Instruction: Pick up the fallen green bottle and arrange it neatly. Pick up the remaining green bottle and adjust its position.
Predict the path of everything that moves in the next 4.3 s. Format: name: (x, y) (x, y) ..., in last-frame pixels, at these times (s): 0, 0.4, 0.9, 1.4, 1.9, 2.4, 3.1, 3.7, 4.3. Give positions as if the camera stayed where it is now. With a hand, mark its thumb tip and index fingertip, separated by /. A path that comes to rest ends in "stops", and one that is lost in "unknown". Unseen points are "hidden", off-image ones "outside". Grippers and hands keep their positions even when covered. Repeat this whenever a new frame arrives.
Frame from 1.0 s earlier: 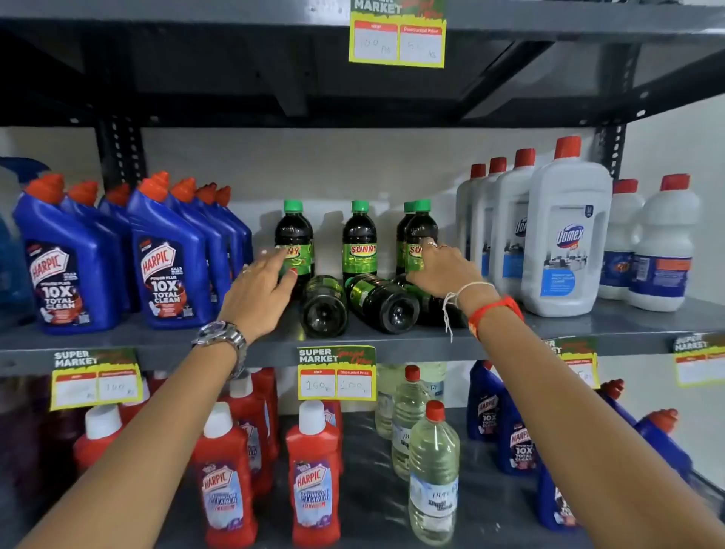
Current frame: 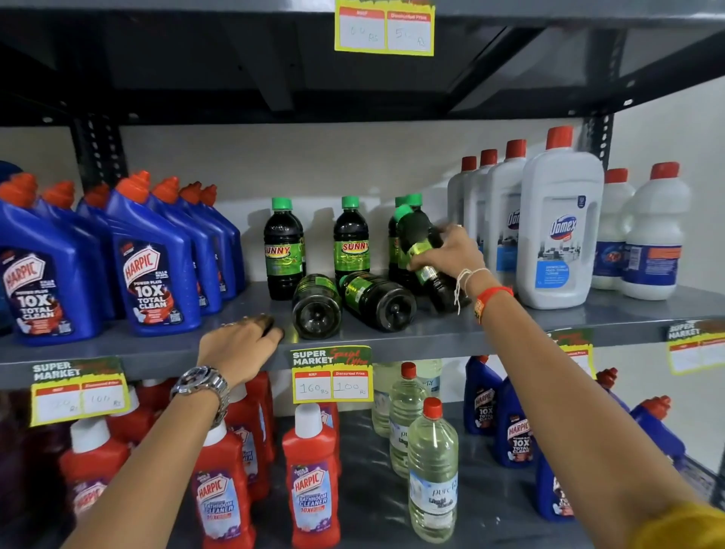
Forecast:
dark Sunny bottle with green cap: (376, 300) (376, 300) (376, 300) (376, 300) (376, 300) (376, 300) (373, 292) (363, 260) (365, 260)
left hand: (265, 331)/(272, 324) (264, 334)/(274, 322) (262, 334)/(273, 326) (264, 334)/(273, 326) (263, 335)/(273, 322) (278, 324)/(273, 321) stops
right hand: (403, 269)/(431, 234) (419, 264)/(455, 229) (419, 273)/(457, 255) (413, 275)/(462, 254) (413, 282)/(457, 255) (352, 262)/(367, 227) (342, 286)/(371, 257) (340, 262)/(376, 222) (353, 275)/(383, 246)

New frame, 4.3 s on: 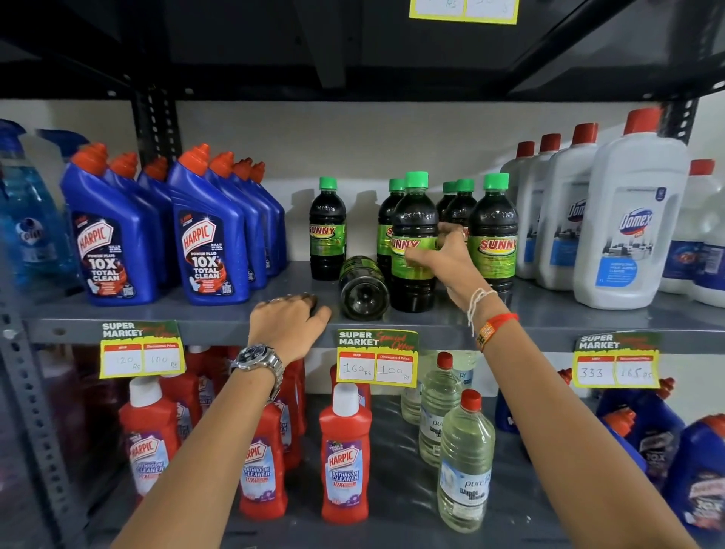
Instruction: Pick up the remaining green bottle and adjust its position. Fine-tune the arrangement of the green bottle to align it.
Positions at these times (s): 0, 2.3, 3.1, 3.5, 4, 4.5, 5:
dark Sunny bottle with green cap: (362, 286) (349, 266) (323, 242) stops
left hand: (324, 306)/(314, 309) (318, 312)/(296, 312) (317, 311)/(298, 305) (318, 311)/(300, 303) (317, 312)/(298, 304) (343, 299)/(304, 281) (351, 294)/(324, 285)
right hand: (401, 259)/(432, 231) (317, 251)/(339, 220) (295, 264)/(351, 211) (302, 268)/(346, 234) (312, 275)/(350, 234) (395, 288)/(439, 245) (388, 286)/(419, 263)

